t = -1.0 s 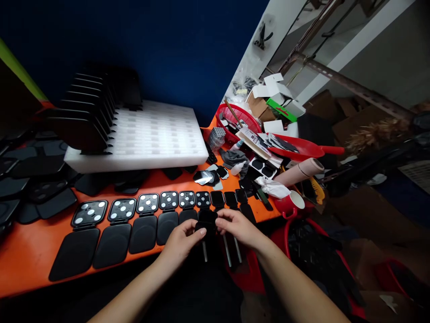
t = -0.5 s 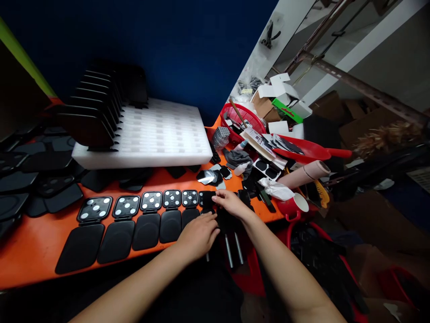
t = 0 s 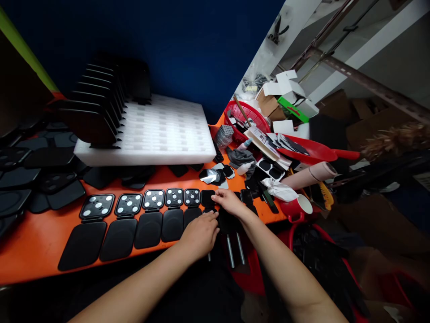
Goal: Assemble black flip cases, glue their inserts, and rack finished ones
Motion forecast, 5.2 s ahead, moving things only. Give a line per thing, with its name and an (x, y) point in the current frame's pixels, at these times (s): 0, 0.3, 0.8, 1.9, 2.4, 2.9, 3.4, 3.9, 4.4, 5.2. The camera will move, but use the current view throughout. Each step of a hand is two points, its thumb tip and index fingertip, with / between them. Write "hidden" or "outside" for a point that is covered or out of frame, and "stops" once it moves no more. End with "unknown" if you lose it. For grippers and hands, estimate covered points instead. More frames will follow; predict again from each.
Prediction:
black square insert: hidden hidden hidden hidden hidden hidden (194, 223) (202, 197) (192, 197) (193, 198)
left hand: (219, 229)/(220, 225) (219, 229)/(221, 225) (218, 229)/(220, 226) (217, 226)/(219, 229) (201, 233)/(206, 232) (204, 245)/(208, 246) (195, 225)/(197, 221) (194, 227)/(200, 217) unknown
right hand: (212, 196)/(216, 200) (211, 197)/(216, 201) (210, 196)/(215, 200) (225, 201)/(218, 200) (215, 215)/(204, 204) (209, 213)/(200, 205) (206, 219)/(204, 223) (205, 198)/(209, 200) (196, 195)/(201, 198) (195, 194)/(201, 200)

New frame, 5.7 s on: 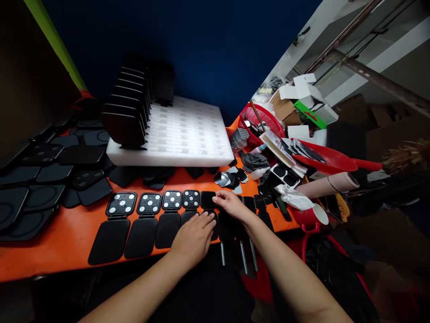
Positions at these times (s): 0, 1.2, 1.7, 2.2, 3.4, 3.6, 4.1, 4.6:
small stack of black inserts: hidden hidden hidden (229, 179) (237, 177) (225, 194) (205, 199) (185, 214)
left hand: (211, 231)/(218, 222) (211, 231)/(218, 222) (211, 231)/(217, 223) (211, 234)/(218, 223) (215, 205)/(218, 198) (222, 195)/(221, 189) (203, 198)/(199, 193) (189, 209)/(186, 197)
right hand: (213, 198)/(218, 203) (211, 199)/(216, 202) (209, 208)/(208, 202) (211, 211)/(206, 204) (239, 172)/(237, 179) (231, 186)/(228, 190) (220, 193)/(222, 199) (218, 196)/(217, 204)

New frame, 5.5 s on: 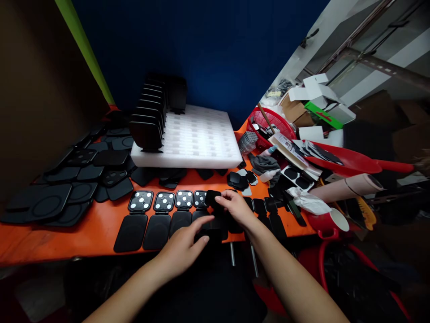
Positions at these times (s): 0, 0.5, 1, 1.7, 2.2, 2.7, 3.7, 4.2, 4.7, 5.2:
black square insert: (213, 199) (201, 200) stops
left hand: (206, 237)/(212, 220) (209, 236)/(222, 230) (209, 235)/(221, 230) (209, 236)/(221, 231) (209, 235)/(221, 232) (209, 232)/(216, 222) (195, 232)/(202, 229) stops
right hand: (217, 198)/(220, 201) (205, 197)/(209, 202) (204, 197)/(210, 202) (199, 197)/(209, 200) (211, 211)/(200, 207) (215, 203)/(207, 202) (189, 197)/(194, 202) (187, 198)/(193, 203) (186, 197)/(195, 203) (183, 196)/(194, 195)

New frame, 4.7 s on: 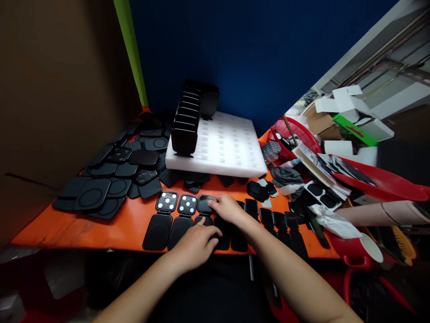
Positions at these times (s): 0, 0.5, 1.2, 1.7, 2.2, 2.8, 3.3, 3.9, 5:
black square insert: hidden hidden hidden hidden hidden (202, 226) (191, 226) (199, 212) (187, 207)
small stack of black inserts: hidden hidden hidden hidden hidden (190, 235) (175, 248) (175, 245) hidden
left hand: (217, 239)/(224, 237) (218, 239)/(225, 237) (217, 241)/(222, 240) (218, 243)/(220, 242) (218, 237)/(222, 232) (198, 231)/(197, 215) (184, 240)/(181, 233) (182, 238)/(176, 236) (195, 246)/(198, 247)
right hand: (208, 202)/(217, 209) (207, 200)/(215, 201) (209, 213)/(201, 209) (205, 215)/(201, 206) (227, 193)/(219, 199) (207, 221)/(211, 223) (198, 218)/(203, 221) (203, 206)/(208, 210) (192, 203)/(195, 205)

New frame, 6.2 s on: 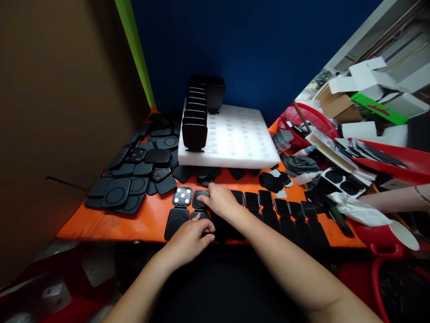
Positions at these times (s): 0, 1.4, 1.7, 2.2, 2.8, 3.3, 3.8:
black square insert: hidden (225, 222) (280, 217) (268, 207) (255, 220) (251, 225) (249, 226)
black flip case: (179, 214) (179, 214) (179, 214) (183, 212) (190, 239) (239, 238) (240, 241)
small stack of black inserts: hidden (213, 227) (259, 199) hidden hidden hidden hidden
left hand: (213, 235)/(213, 236) (213, 222)/(213, 215) (261, 191)/(259, 185) (190, 219)/(175, 203) (206, 237)/(202, 220) (257, 252)/(239, 217) (257, 252)/(240, 218)
right hand: (200, 197)/(208, 194) (234, 224)/(242, 235) (288, 209)/(286, 215) (272, 210)/(270, 216) (261, 219)/(262, 228) (259, 225)/(260, 233) (256, 223)/(257, 232)

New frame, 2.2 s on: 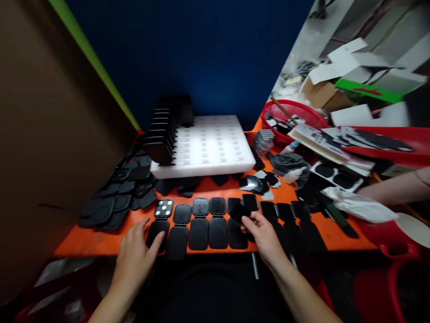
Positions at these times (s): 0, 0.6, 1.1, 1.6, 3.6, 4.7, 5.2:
black square insert: (240, 214) (224, 229) (214, 235) (212, 236) hidden (205, 233) (197, 215)
black flip case: (160, 226) (162, 253) (211, 249) (210, 251) hidden (214, 253) (213, 230)
left hand: (162, 232)/(151, 218) (171, 250)/(175, 233) (221, 263)/(211, 227) (221, 263)/(211, 228) unknown
right hand: (242, 217)/(244, 222) (228, 227)/(234, 236) (221, 233)/(226, 241) (217, 232)/(223, 241) (233, 217)/(215, 228) (215, 232)/(219, 243) (231, 241)/(225, 237)

